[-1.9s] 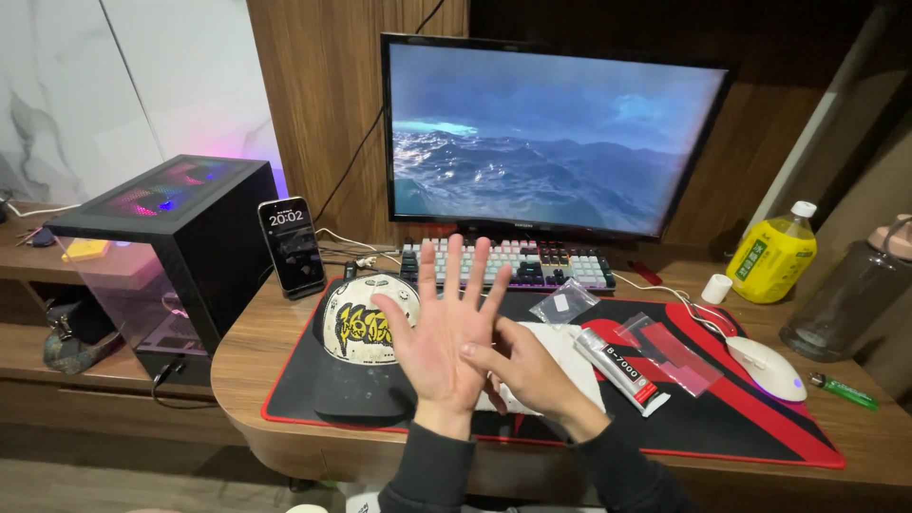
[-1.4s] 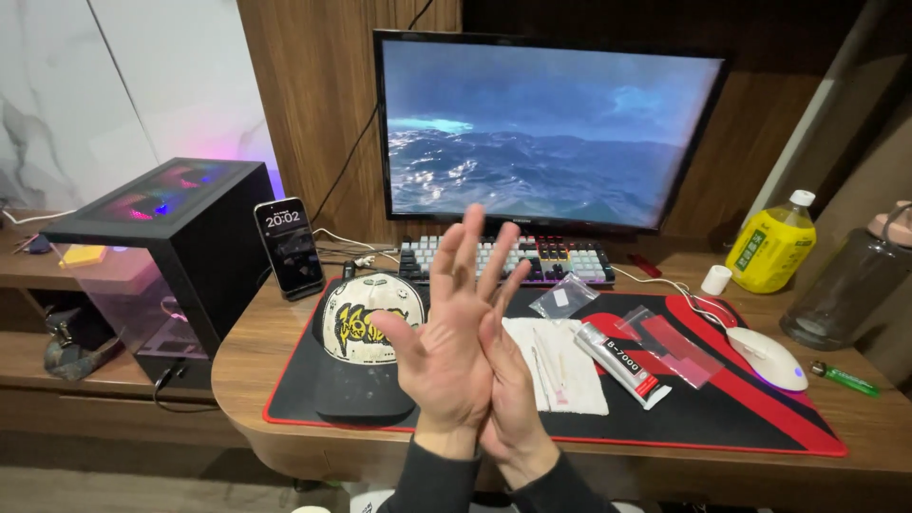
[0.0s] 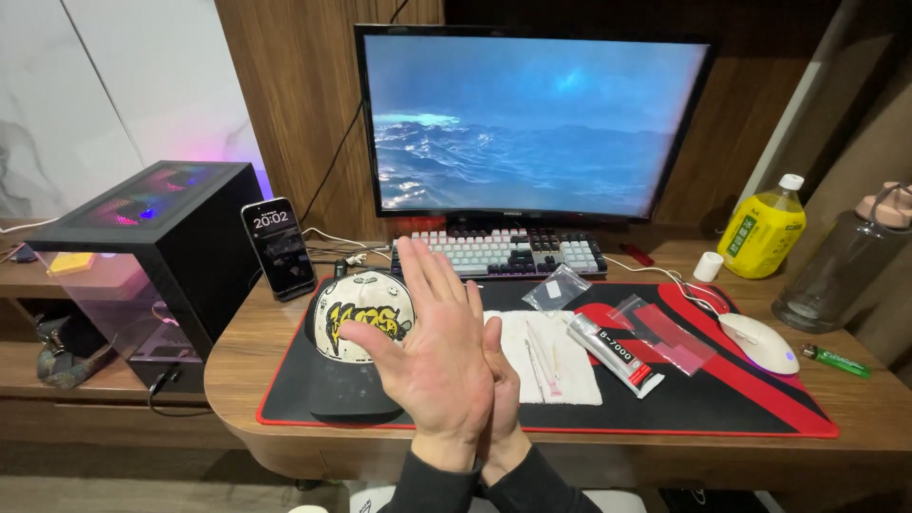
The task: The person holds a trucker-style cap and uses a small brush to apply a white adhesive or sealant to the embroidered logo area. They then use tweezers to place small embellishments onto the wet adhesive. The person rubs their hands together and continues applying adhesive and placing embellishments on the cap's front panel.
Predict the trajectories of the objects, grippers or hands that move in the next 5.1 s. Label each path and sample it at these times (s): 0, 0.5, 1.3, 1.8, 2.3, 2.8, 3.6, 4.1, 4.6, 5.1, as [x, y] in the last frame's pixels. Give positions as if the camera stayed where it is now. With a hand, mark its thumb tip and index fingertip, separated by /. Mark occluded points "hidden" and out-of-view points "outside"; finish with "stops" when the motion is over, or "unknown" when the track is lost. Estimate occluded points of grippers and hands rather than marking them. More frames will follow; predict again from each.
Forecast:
black and cream trucker cap with yellow logo: [356, 342] [356, 342] [356, 342] [356, 342] [356, 342] [356, 342] [356, 342] [356, 342] [362, 331] [454, 269]
left hand: [347, 335]/[407, 236] [347, 324]/[407, 239] [358, 306]/[409, 241] [358, 305]/[404, 237] [364, 306]/[399, 235] [369, 297]/[420, 220] [406, 269]/[401, 322] [270, 269]/[338, 210] [276, 254]/[305, 242] [383, 259]/[434, 266]
right hand: [568, 380]/[521, 348] [492, 325]/[449, 295] [519, 315]/[440, 293] [516, 315]/[463, 287] [503, 319]/[425, 312] [500, 320]/[430, 305] [455, 340]/[438, 352] [381, 434]/[382, 405] [367, 369]/[347, 357] [512, 326]/[474, 312]

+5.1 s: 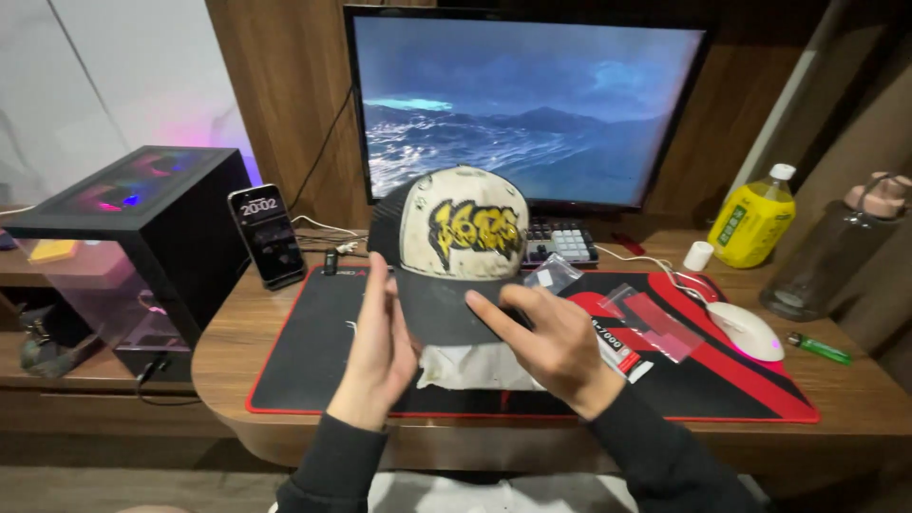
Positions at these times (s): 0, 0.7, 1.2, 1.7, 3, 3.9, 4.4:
black and cream trucker cap with yellow logo: [453, 254] [468, 267] [485, 254] [475, 264] [476, 250] [326, 193] [472, 246]
white and pink picker pen: hidden hidden hidden hidden hidden [532, 317] [604, 288]
left hand: [379, 245]/[431, 252] [420, 277]/[455, 264] [449, 288]/[476, 258] [431, 282]/[464, 257] [418, 272]/[447, 258] [238, 242]/[292, 206] [399, 273]/[442, 253]
right hand: [510, 312]/[471, 299] [509, 372]/[510, 314] [572, 295]/[541, 314] [565, 301]/[537, 316] [533, 296]/[505, 325] [530, 322]/[516, 300] [591, 268]/[585, 254]

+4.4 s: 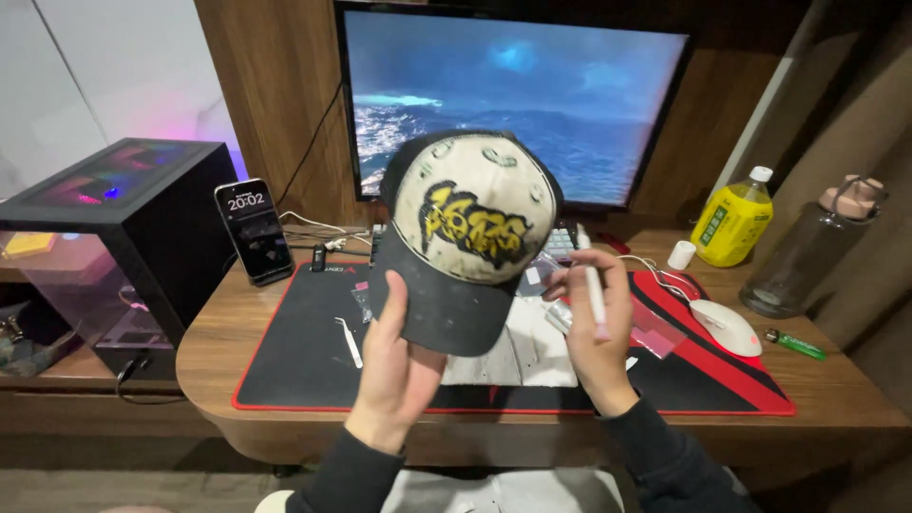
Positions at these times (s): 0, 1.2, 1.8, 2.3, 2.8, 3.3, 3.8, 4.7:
black and cream trucker cap with yellow logo: [467, 239] [531, 395] [527, 394] [481, 365] [274, 239] [372, 245] [472, 307] [479, 282]
B-7000 glue tube: [561, 319] [561, 319] [561, 319] [561, 319] [561, 319] [569, 319] [673, 219] [674, 386]
white and pink picker pen: [593, 285] [595, 284] [588, 297] [580, 294] [531, 330] [527, 345] hidden hidden
left hand: [391, 269]/[433, 250] [476, 301]/[489, 334] [468, 296]/[479, 326] [417, 285]/[421, 299] [206, 221]/[226, 205] [324, 251]/[335, 219] [381, 266]/[416, 255] [385, 282]/[445, 255]
right hand: [580, 265]/[574, 252] [574, 290]/[557, 265] [547, 292]/[531, 275] [529, 296]/[530, 262] [549, 357]/[518, 314] [567, 336]/[574, 306] [674, 279]/[750, 156] [584, 379]/[556, 306]

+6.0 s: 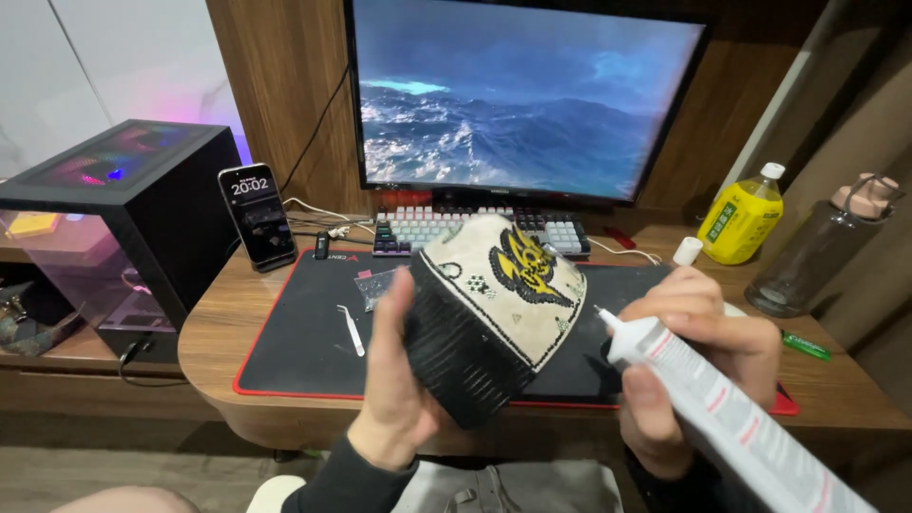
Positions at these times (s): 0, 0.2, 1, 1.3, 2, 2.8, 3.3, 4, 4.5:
black and cream trucker cap with yellow logo: [496, 311] [493, 304] [507, 292] [505, 289] [491, 290] [483, 294] stops
B-7000 glue tube: [727, 420] [728, 394] [734, 395] [735, 378] [693, 368] [665, 350] stops
left hand: [402, 275]/[472, 258] [473, 309]/[481, 266] [506, 348]/[507, 291] [504, 345]/[506, 298] [477, 338]/[483, 278] [475, 329]/[489, 282] [476, 330]/[488, 279] stops
right hand: [638, 370]/[681, 329] [616, 338]/[641, 305] [585, 348]/[612, 330] [582, 336]/[607, 327] [553, 339]/[575, 325] [544, 323]/[566, 320] [546, 318]/[567, 318] [542, 329]/[568, 323] [544, 327]/[570, 322]

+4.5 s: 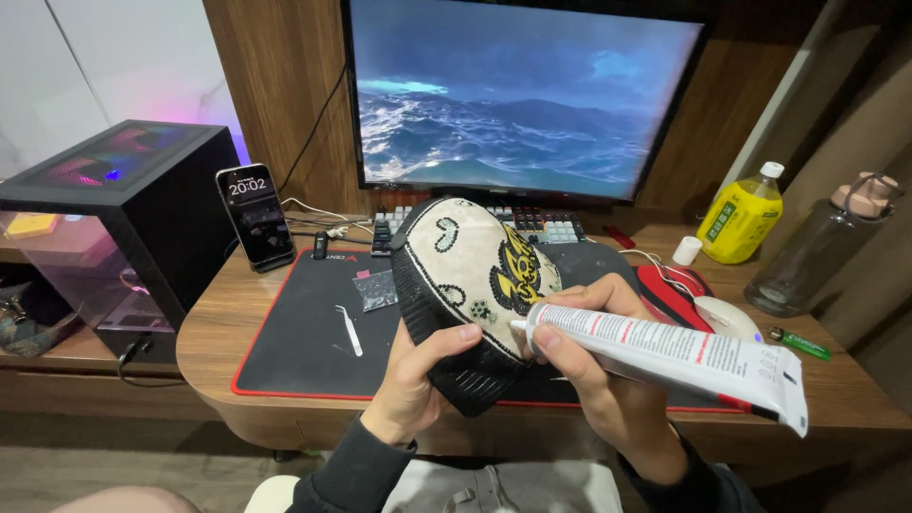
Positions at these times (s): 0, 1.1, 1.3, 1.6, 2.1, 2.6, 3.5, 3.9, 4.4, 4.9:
black and cream trucker cap with yellow logo: [482, 295] [483, 296] [483, 296] [483, 296] [483, 297] [484, 297] [486, 297] [487, 295] [377, 244] [258, 223]
B-7000 glue tube: [665, 358] [679, 353] [677, 352] [677, 354] [670, 361] [677, 359] [674, 355] [713, 362] [718, 261] [622, 292]
left hand: [477, 328]/[484, 273] [477, 330]/[484, 278] [477, 330]/[484, 276] [477, 331]/[486, 279] [477, 330]/[486, 277] [478, 331]/[485, 275] [481, 333]/[490, 278] [479, 330]/[484, 274] [344, 249]/[347, 229] [219, 228]/[213, 195]
right hand: [543, 328]/[569, 322] [546, 323]/[571, 329] [547, 323]/[573, 330] [546, 324]/[571, 328] [545, 332]/[567, 321] [547, 328]/[574, 327] [548, 324]/[571, 315] [571, 324]/[589, 306] [633, 231]/[662, 194] [596, 274]/[642, 216]

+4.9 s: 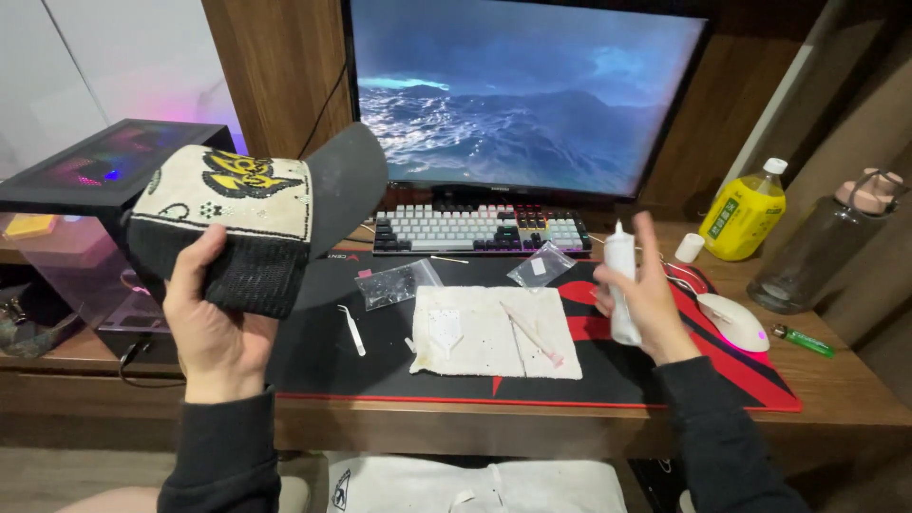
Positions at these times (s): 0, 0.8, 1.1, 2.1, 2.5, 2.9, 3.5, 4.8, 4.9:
black and cream trucker cap with yellow logo: [256, 221] [292, 223] [280, 225] [341, 238] [454, 275] [506, 325] [493, 320] stops
B-7000 glue tube: [623, 288] [612, 329] [612, 329] [612, 329] [612, 329] hidden hidden hidden hidden
small cotton swab: hidden hidden hidden [536, 318] [654, 208] [598, 338] [545, 340] [531, 329] [533, 330]
left hand: [217, 226]/[211, 192] [265, 217]/[229, 191] [259, 220]/[222, 194] [322, 237]/[298, 213] [408, 293]/[405, 231] [479, 344]/[494, 276] [479, 339]/[490, 279] [480, 329]/[489, 273] [479, 329]/[485, 274]
right hand: [596, 271]/[642, 212] [499, 335]/[497, 327] [554, 322]/[552, 320] [531, 321]/[533, 329] [662, 214]/[659, 216] [618, 333]/[625, 330] [557, 345]/[567, 343] [544, 334]/[551, 334] [544, 335]/[551, 336]

